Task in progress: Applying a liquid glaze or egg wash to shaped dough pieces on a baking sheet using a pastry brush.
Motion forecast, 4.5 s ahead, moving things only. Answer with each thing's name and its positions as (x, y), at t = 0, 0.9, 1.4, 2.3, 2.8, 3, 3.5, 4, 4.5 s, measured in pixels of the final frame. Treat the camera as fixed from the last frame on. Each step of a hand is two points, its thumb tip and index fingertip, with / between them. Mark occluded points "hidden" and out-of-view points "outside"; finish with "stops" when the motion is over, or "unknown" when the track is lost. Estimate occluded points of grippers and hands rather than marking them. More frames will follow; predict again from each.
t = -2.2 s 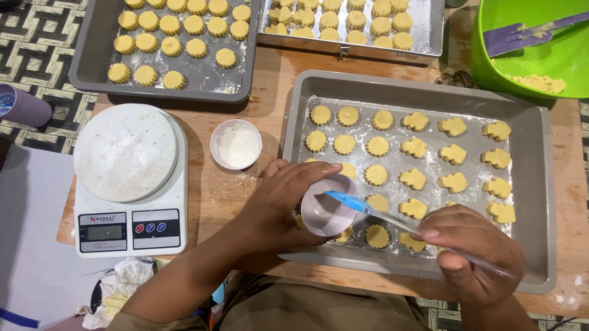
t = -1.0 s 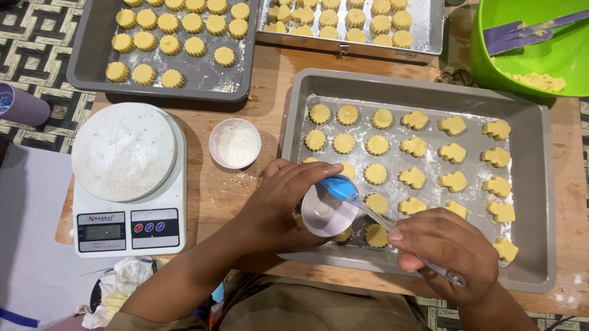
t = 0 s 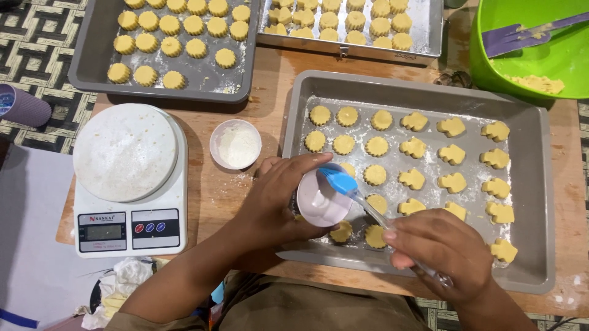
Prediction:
small pink bowl of glaze: (324, 196) (323, 190) (309, 172) (305, 174) stops
blue silicone pastry brush with clear handle: (382, 221) (421, 206) (463, 133) (433, 145) (440, 141) (442, 147) (451, 143) (450, 145) (445, 150)
left hand: (333, 231)/(327, 158) (332, 227)/(322, 154) (328, 210)/(301, 137) (321, 209)/(296, 139) stops
right hand: (392, 264)/(393, 242) (474, 251)/(469, 237) (508, 108)/(493, 119) (455, 121)/(439, 136) (476, 134)/(455, 137) (483, 126)/(465, 142) (487, 111)/(467, 132) (487, 114)/(465, 136) (479, 118)/(458, 140)

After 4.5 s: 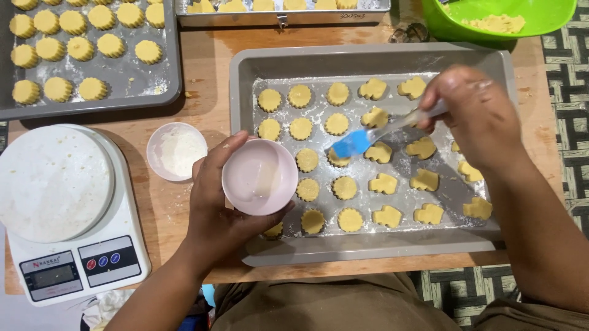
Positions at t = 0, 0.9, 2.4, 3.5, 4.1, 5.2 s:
blue silicone pastry brush with clear handle: (410, 120) (408, 120) (415, 121) (404, 126) (412, 126) (424, 114)
right hand: (442, 77)/(424, 105) (439, 80)/(420, 106) (442, 79)/(425, 107) (435, 87)/(417, 112) (439, 88)/(420, 114) (454, 70)/(436, 99)

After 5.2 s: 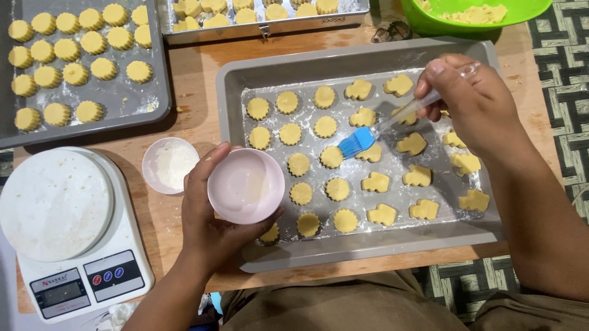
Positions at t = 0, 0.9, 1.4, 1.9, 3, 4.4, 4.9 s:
small pink bowl of glaze: (246, 186) (245, 184) (245, 184) (247, 183) (281, 209) stops
blue silicone pastry brush with clear handle: (407, 110) (399, 109) (402, 111) (423, 95) (353, 182) (367, 184) (371, 180)
left hand: (275, 214)/(221, 150) (275, 213)/(222, 148) (274, 212)/(222, 147) (278, 213)/(227, 147) (295, 241)/(279, 171) (299, 236)/(283, 173) (300, 235)/(282, 172)
right hand: (431, 65)/(417, 95) (423, 65)/(409, 93) (426, 65)/(413, 94) (472, 42)/(451, 72) (387, 185)/(379, 179) (400, 202)/(387, 180) (407, 195)/(394, 174)

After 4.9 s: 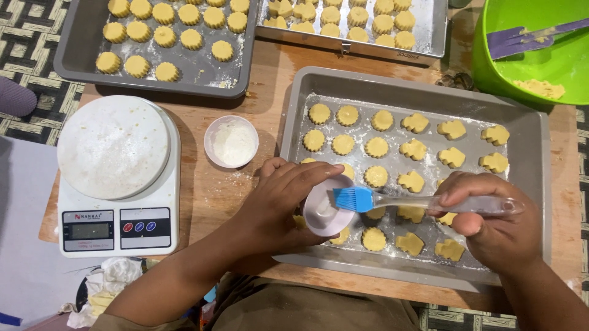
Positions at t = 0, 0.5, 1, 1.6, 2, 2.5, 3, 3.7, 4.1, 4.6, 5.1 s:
small pink bowl of glaze: (330, 205) (331, 205) (331, 206) (310, 175) (305, 177) (303, 177) stops
blue silicone pastry brush with clear handle: (421, 202) (407, 210) (395, 229) (456, 142) (450, 133) (444, 134) (443, 132) (456, 129) (450, 132) (451, 133) (446, 130)
left hand: (336, 236)/(339, 173) (332, 236)/(339, 172) (338, 237)/(340, 173) (328, 214)/(303, 141) (323, 213)/(298, 141) (321, 214)/(295, 141) (319, 213)/(294, 141) stops
right hand: (458, 224)/(445, 203) (426, 250)/(425, 227) (401, 270)/(409, 251) (515, 133)/(493, 143) (491, 111)/(471, 125) (479, 110)/(460, 127) (479, 112)/(460, 125) (488, 108)/(470, 122) (482, 109)/(463, 125) (484, 109)/(466, 124) (479, 111)/(461, 124)

